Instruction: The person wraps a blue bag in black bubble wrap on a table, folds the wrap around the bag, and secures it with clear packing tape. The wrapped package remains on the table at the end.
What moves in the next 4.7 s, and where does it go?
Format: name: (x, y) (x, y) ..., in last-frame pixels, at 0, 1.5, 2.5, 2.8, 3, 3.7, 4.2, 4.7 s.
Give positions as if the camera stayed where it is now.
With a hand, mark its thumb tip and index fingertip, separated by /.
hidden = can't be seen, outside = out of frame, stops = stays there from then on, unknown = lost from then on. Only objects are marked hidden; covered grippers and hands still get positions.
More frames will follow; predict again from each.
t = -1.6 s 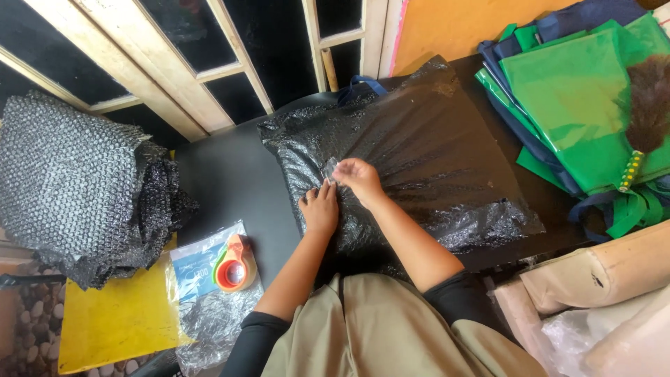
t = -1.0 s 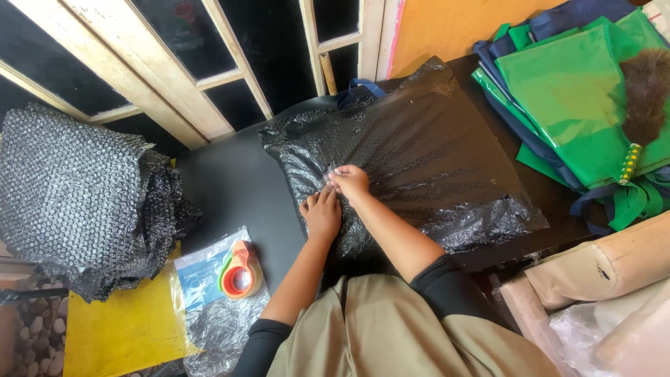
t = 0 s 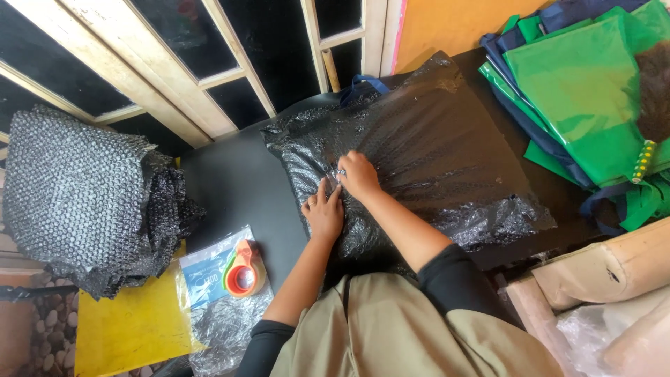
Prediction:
black bubble-wrapped package: (408, 162) (408, 162) (389, 175) (347, 172) (339, 173) (339, 168) (339, 175) (339, 175)
orange and green tape dispenser: (243, 271) (243, 271) (243, 271) (243, 271) (243, 271) (243, 271) (241, 265) (206, 306)
piece of clear tape: (337, 175) (331, 179) (331, 179) (283, 169) (275, 171) stops
left hand: (338, 201)/(339, 188) (322, 191)/(318, 180) (340, 264)/(309, 246) (289, 249)/(256, 241) (281, 253)/(248, 243) (281, 268)/(251, 255) (256, 292)/(225, 260) (227, 314)/(191, 305)
right hand: (340, 179)/(343, 169) (343, 214)/(331, 180) (521, 178)/(523, 175) (465, 180)/(463, 182) (455, 175)/(458, 173) (402, 244)/(402, 235) (322, 266)/(318, 248) (414, 229)/(410, 222)

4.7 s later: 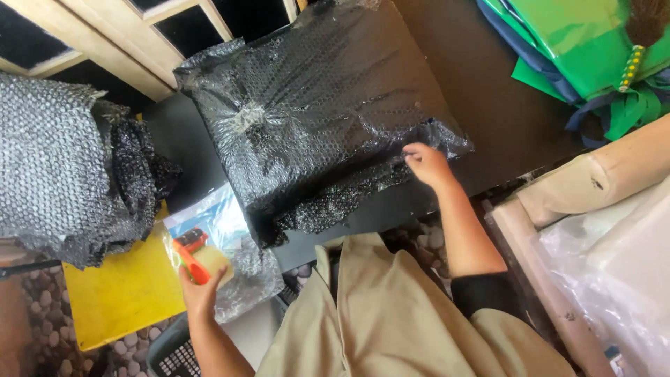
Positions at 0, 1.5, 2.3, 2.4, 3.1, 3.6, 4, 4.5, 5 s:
orange and green tape dispenser: (201, 260) (413, 219) (368, 242) (370, 242) (385, 247) (399, 249) (403, 250) (427, 248) (421, 243)
piece of clear tape: hidden hidden hidden hidden (428, 202) (422, 209) (415, 226) (486, 207) (488, 195)
left hand: (224, 265)/(185, 261) (429, 243)/(417, 240) (387, 273)/(372, 269) (383, 274)/(369, 272) (386, 277)/(375, 272) (400, 280)/(385, 277) (411, 287)/(395, 280) (434, 285)/(406, 280) (429, 276)/(406, 275)
right hand: (405, 159)/(400, 153) (426, 191)/(435, 190) (401, 216)/(412, 215) (407, 216)/(419, 216) (442, 192)/(451, 189) (424, 196)/(434, 199) (422, 223)/(432, 225) (493, 201)/(494, 201) (485, 188)/(489, 185)

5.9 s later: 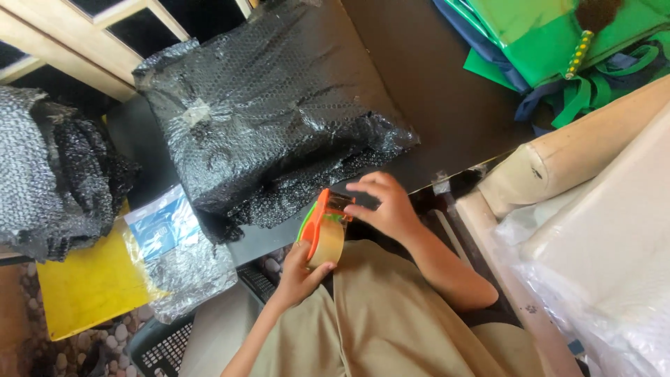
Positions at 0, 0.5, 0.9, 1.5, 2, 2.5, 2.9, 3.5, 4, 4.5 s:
orange and green tape dispenser: (326, 228) (301, 242) (302, 244) (324, 235) (338, 243) (337, 250) (340, 248) (353, 245) (340, 243) (327, 243)
piece of clear tape: hidden hidden hidden hidden (374, 193) (362, 223) (380, 238) (415, 192) (418, 182) (419, 187)
left hand: (330, 263)/(315, 259) (319, 272)/(290, 274) (313, 269)/(290, 274) (331, 267)/(321, 258) (334, 268)/(327, 269) (337, 276)/(309, 280) (342, 283)/(318, 279) (353, 275)/(331, 276) (344, 273)/(328, 275) (336, 276)/(325, 271)
right hand: (347, 207)/(349, 186) (327, 216)/(331, 218) (325, 230)/(328, 232) (351, 224)/(359, 222) (379, 182)/(395, 186) (360, 212)/(374, 216) (384, 225)/(390, 228) (419, 186)/(420, 185) (419, 180)/(428, 172) (344, 218)/(343, 206)

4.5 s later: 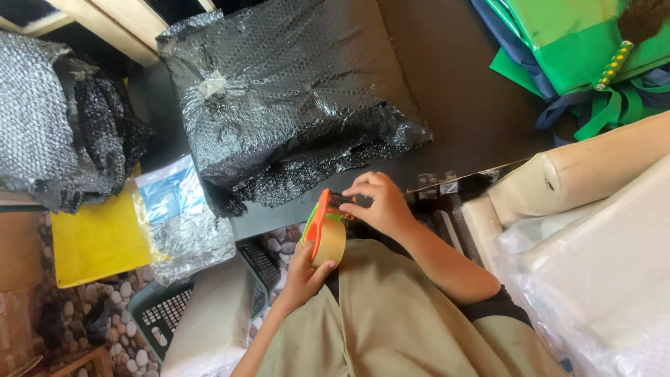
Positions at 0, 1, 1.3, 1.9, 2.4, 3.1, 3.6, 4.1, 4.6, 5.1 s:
orange and green tape dispenser: (327, 229) (304, 244) (314, 243) (339, 240) (343, 229) (324, 223) (311, 223) (302, 227) (309, 233) (317, 237)
piece of clear tape: hidden hidden (357, 213) (369, 219) (403, 212) (406, 197) stops
piece of clear tape: hidden hidden hidden hidden hidden hidden hidden hidden (338, 223) (351, 207)
left hand: (331, 263)/(321, 256) (304, 276)/(292, 264) (308, 272)/(298, 266) (333, 265)/(323, 262) (340, 258)/(332, 254) (321, 254)/(314, 249) (312, 254)/(303, 247) (306, 256)/(291, 252) (309, 261)/(297, 253) (309, 254)/(299, 255)
right hand: (345, 206)/(346, 195) (332, 230)/(346, 231) (370, 202)/(384, 206) (363, 209)/(374, 212) (402, 205)/(411, 201) (400, 190)/(408, 172) (327, 202)/(330, 194) (324, 212)/(331, 211) (340, 214)/(352, 214) (355, 192)/(366, 196)

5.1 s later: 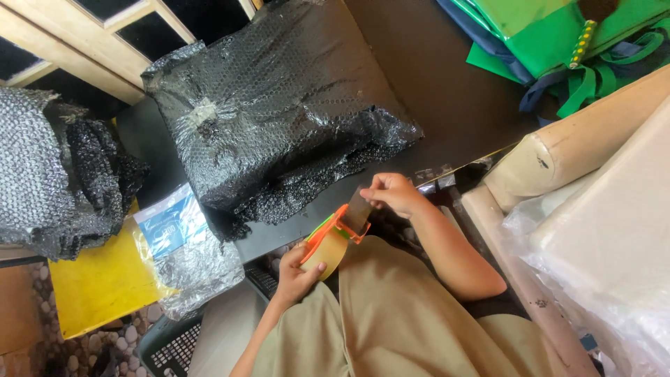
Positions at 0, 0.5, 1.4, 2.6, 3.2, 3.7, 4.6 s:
orange and green tape dispenser: (330, 243) (323, 231) (308, 242) (330, 231) (313, 244) (313, 252) (331, 244)
piece of clear tape: (358, 208) (364, 219) (386, 204) stops
piece of clear tape: hidden hidden hidden hidden hidden (347, 213) (362, 223)
left hand: (324, 261)/(314, 264) (328, 257)/(318, 259) (306, 264)/(297, 267) (340, 256)/(321, 259) (319, 271)/(303, 269) (313, 272)/(299, 269) (336, 269)/(322, 268)
right hand: (360, 193)/(371, 196) (360, 221)/(368, 222) (387, 199)/(385, 195) (350, 210)/(356, 211) (341, 220)/(350, 216) (357, 197)/(366, 199) (364, 220)/(369, 219)

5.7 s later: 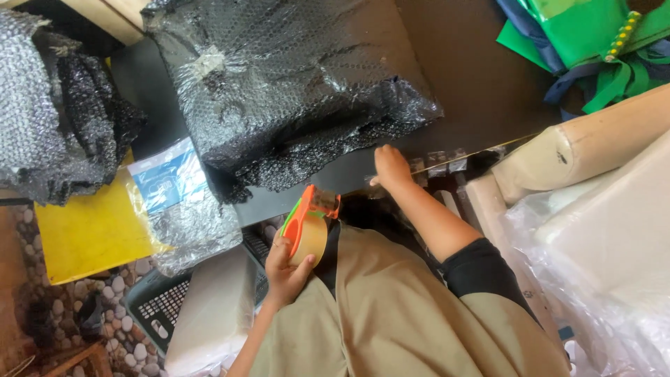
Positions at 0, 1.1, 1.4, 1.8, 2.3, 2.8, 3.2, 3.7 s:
orange and green tape dispenser: (308, 225) (299, 234) (318, 238) (340, 233) (355, 231) (233, 209) (159, 207) (168, 209)
piece of clear tape: hidden hidden hidden (389, 208) (382, 213) (358, 203) (352, 199) (348, 194)
left hand: (312, 254)/(301, 253) (303, 261)/(285, 258) (316, 269)/(301, 260) (336, 259)/(323, 254) (356, 256)/(341, 252) (252, 227)/(230, 225) (189, 211)/(177, 230) (207, 204)/(185, 199)
right hand: (372, 184)/(378, 164) (312, 223)/(324, 219) (336, 224)/(347, 227) (403, 193)/(414, 195) (372, 199)/(378, 206) (354, 199)/(359, 192) (347, 194)/(356, 189) (347, 168)/(349, 156)

